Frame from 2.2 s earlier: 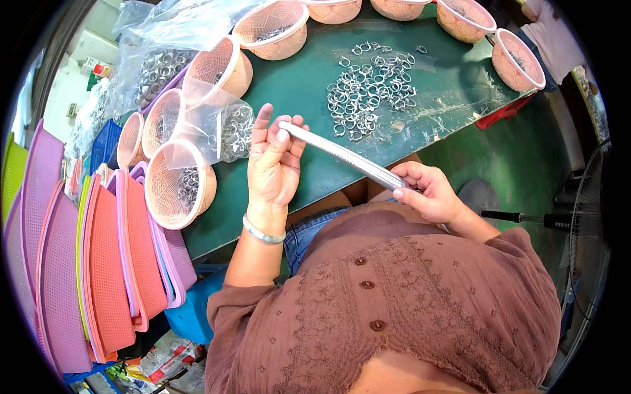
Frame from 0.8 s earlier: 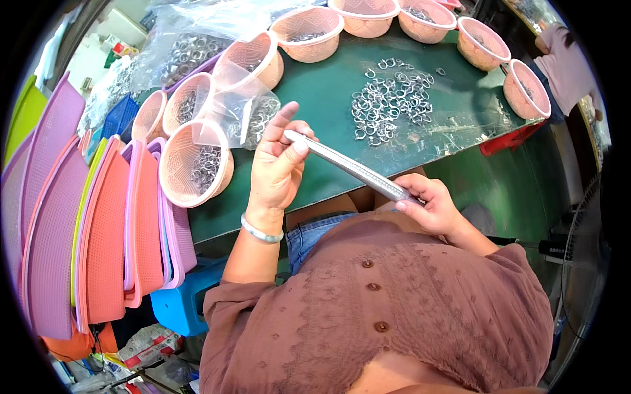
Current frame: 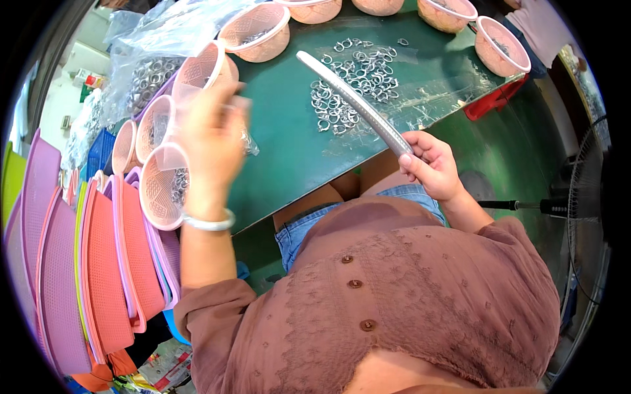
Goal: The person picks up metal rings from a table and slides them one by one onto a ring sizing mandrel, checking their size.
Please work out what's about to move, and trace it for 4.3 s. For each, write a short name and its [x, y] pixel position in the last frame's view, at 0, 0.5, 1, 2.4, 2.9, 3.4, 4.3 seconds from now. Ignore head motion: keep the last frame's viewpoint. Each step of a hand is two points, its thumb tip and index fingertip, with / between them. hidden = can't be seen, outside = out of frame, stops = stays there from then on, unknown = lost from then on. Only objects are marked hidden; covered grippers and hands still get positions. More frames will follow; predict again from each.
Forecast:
silver ring sizing mandrel: [360, 102] [358, 115] [333, 140] [369, 108] [391, 96] [440, 84] [405, 88]
pile of silver rings: [353, 85] [353, 85] [353, 85] [353, 85] [359, 84] [354, 95] [340, 99]
silver ring: hidden [298, 108] [301, 124] [235, 24] hidden hidden hidden
left hand: [241, 105]/[237, 87] [293, 113]/[297, 112] [292, 133]/[298, 120] [239, 23]/[226, 12] [336, 98]/[331, 75] [411, 82]/[410, 54] [326, 124]/[301, 79]
right hand: [404, 158]/[397, 143] [402, 164]/[394, 150] [383, 179]/[376, 167] [410, 158]/[403, 145] [425, 146]/[417, 134] [454, 135]/[447, 123] [432, 138]/[423, 126]

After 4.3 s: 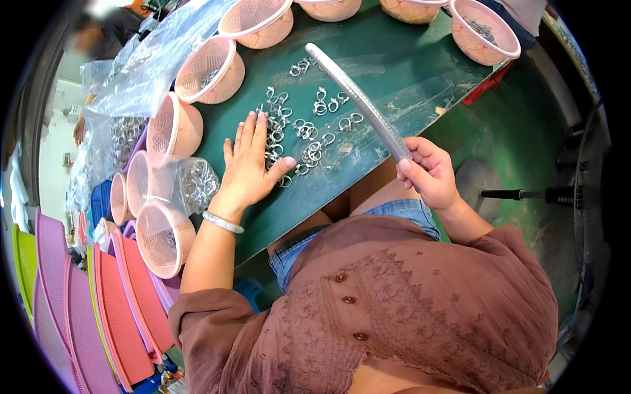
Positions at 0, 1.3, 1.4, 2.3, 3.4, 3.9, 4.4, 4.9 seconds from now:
silver ring sizing mandrel: [368, 108] [276, 88] [261, 104] [261, 122] [302, 119] [292, 134] [300, 173] [286, 183]
pile of silver rings: [301, 133] [274, 147] [275, 156] [277, 149] [273, 139] stops
silver ring: hidden hidden hidden hidden [255, 165] [243, 152] [217, 163] [247, 183]
left hand: [292, 161]/[260, 116] [270, 172]/[246, 144] [269, 165]/[249, 139] [287, 205]/[281, 174] [253, 177]/[253, 167] [235, 158]/[241, 153] [207, 168]/[217, 159] [244, 192]/[246, 169]
right hand: [404, 163]/[395, 148] [298, 125]/[285, 110] [288, 137]/[274, 125] [287, 155]/[271, 139] [329, 164]/[309, 144] [349, 193]/[337, 178] [360, 216]/[347, 199] [344, 213]/[337, 194]

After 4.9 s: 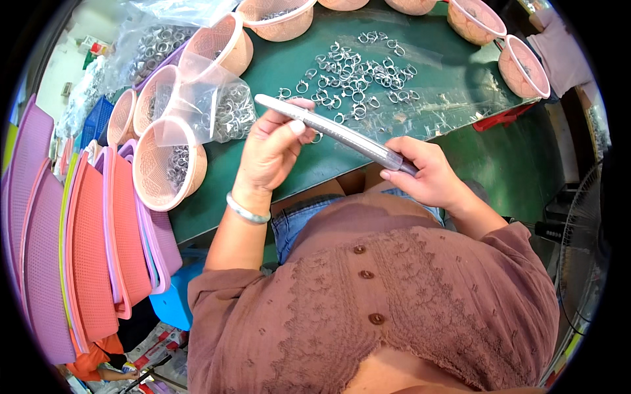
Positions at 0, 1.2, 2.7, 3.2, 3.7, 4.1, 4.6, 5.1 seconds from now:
silver ring sizing mandrel: [338, 131] [392, 75] [348, 116] [341, 120] [355, 102] [378, 87] [368, 95] [357, 105]
silver ring: hidden hidden [310, 93] [312, 104] [249, 31] hidden hidden hidden
silver ring: hidden hidden hidden hidden hidden hidden [303, 78] [296, 65]
left hand: [299, 124]/[307, 102] [262, 14]/[249, 5] [303, 91]/[313, 73] [308, 111]/[317, 91] [250, 36]/[256, 27] [299, 46]/[294, 40] [306, 80]/[304, 73] [289, 66]/[304, 58]
right hand: [389, 175]/[387, 155] [416, 147]/[420, 128] [391, 164]/[390, 145] [388, 163]/[390, 140] [395, 156]/[398, 135] [405, 149]/[410, 129] [400, 151]/[404, 130] [393, 155]/[395, 138]

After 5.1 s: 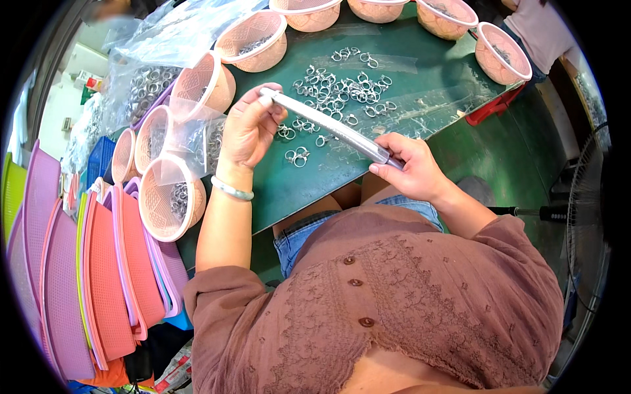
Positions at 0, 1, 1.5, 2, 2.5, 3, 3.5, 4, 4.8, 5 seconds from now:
silver ring sizing mandrel: [334, 125] [331, 116] [350, 100] [346, 109] [345, 117] [336, 131] [327, 143] [321, 157] [339, 111] [336, 114]
silver ring: [272, 97] [254, 83] hidden hidden hidden hidden hidden hidden hidden hidden
silver ring: hidden hidden hidden hidden [268, 94] [276, 105] [274, 128] [265, 149] hidden hidden
left hand: [265, 99]/[278, 88] [260, 87]/[270, 76] [283, 93]/[284, 84] [265, 119]/[263, 111] [264, 92]/[271, 86] [269, 106]/[281, 94] [273, 139]/[279, 115] [264, 159]/[269, 136] [145, 190]/[134, 179] [209, 169]/[201, 157]
right hand: [375, 168]/[375, 151] [377, 160]/[377, 141] [386, 150]/[389, 132] [383, 156]/[384, 137] [382, 161]/[383, 142] [380, 171]/[381, 153] [378, 175]/[377, 156] [374, 184]/[370, 164] [385, 167]/[387, 144] [384, 165]/[386, 142]

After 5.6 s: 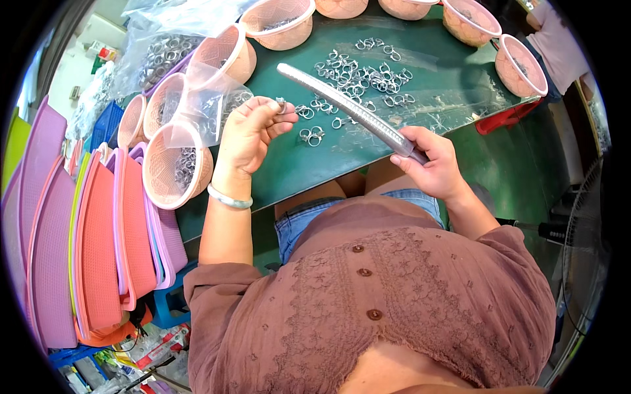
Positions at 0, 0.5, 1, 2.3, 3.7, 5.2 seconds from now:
silver ring sizing mandrel: [355, 109] [344, 131] [334, 139] [372, 93] [338, 122] [335, 113]
silver ring: [280, 104] [271, 102] [303, 130] hidden hidden hidden
silver ring: hidden hidden hidden [323, 97] [284, 98] hidden
left hand: [273, 105]/[278, 107] [264, 106]/[277, 92] [303, 139]/[309, 125] [320, 93]/[315, 92] [280, 107]/[288, 88] [223, 128]/[218, 117]
right hand: [397, 159]/[400, 138] [393, 170]/[391, 149] [387, 171]/[386, 153] [402, 148]/[407, 129] [385, 164]/[385, 142] [381, 162]/[383, 141]

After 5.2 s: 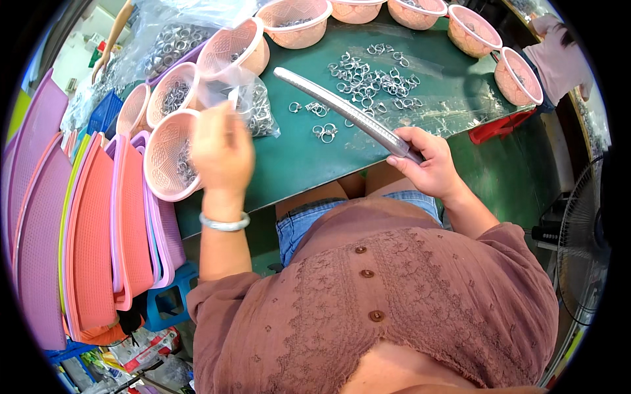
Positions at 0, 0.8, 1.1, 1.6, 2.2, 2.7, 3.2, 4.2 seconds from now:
silver ring sizing mandrel: [350, 111] [359, 113] [349, 94] [320, 71] [313, 76] [290, 97] [348, 133] [335, 145]
silver ring: hidden [289, 97] [312, 109] [333, 128] [333, 133] [328, 142] [268, 105] [302, 130]
left hand: [239, 117]/[235, 105] [289, 97]/[288, 96] [308, 109]/[307, 107] [328, 127]/[325, 125] [324, 129]/[328, 127] [315, 133]/[327, 129] [258, 113]/[266, 95] [301, 137]/[306, 118]
right hand: [393, 160]/[395, 140] [396, 160]/[397, 144] [380, 154]/[377, 134] [342, 128]/[340, 111] [344, 134]/[339, 118] [341, 143]/[329, 120] [391, 180]/[388, 163] [381, 181]/[382, 162]

